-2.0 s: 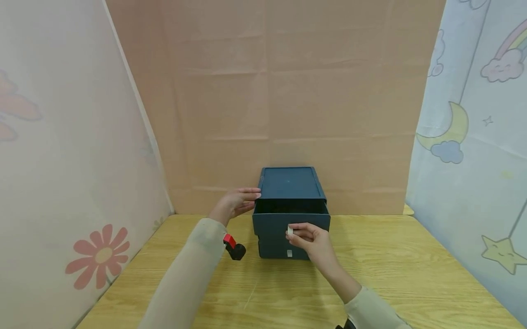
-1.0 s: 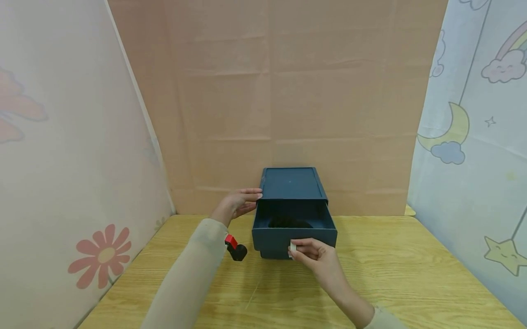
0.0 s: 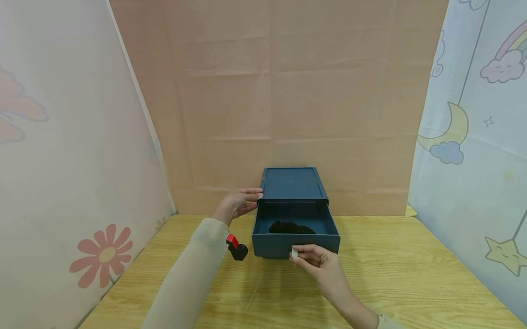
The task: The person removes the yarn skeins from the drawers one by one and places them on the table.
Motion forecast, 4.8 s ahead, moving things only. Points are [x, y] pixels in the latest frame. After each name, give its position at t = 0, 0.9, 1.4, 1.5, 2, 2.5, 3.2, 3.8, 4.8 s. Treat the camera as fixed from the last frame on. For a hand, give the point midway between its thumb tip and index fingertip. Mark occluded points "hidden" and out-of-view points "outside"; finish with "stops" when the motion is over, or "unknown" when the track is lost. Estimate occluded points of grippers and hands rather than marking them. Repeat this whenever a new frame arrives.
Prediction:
thick black yarn skein: [291, 228] [291, 228] [291, 228] [291, 228] [291, 228] [289, 230] [288, 228] [293, 209] [349, 199]
right hand: [298, 256] [305, 256] [307, 206] [303, 203] [294, 216] [294, 229] [294, 228] [301, 206] [360, 194]

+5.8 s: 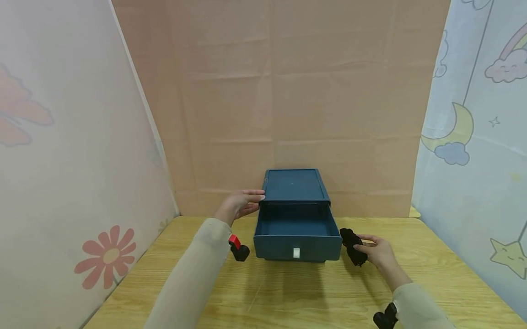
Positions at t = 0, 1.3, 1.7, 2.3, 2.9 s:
thick black yarn skein: [353, 247] [357, 256] stops
right hand: [362, 245] [366, 254] [364, 252] [365, 249] [372, 215]

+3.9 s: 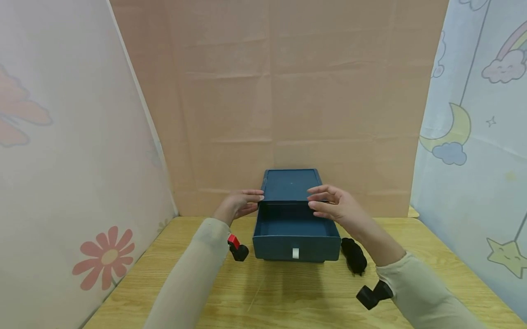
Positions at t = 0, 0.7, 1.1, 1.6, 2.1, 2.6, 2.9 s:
slim black yarn skein: hidden hidden hidden hidden hidden [288, 222] [299, 197]
right hand: [314, 199] [288, 231] [287, 237] [284, 238] [285, 239] [293, 220] [307, 198]

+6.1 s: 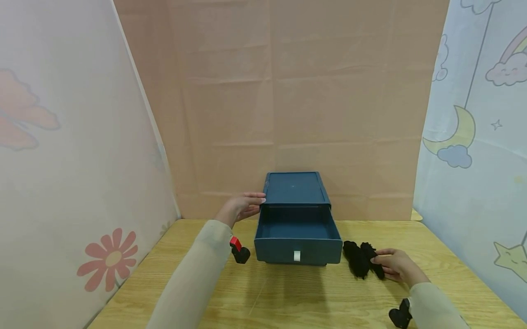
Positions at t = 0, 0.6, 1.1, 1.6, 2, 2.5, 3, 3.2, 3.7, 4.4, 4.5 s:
dark blue top drawer with white tab: [298, 250] [298, 250] [298, 250] [298, 250] [298, 250] [298, 250] [298, 250] [298, 248] [297, 236] [296, 224] [296, 222]
right hand: [380, 260] [388, 247] [384, 217] [353, 217] [318, 254] [303, 266] [301, 262] [301, 259] [299, 246] [298, 231] [298, 229]

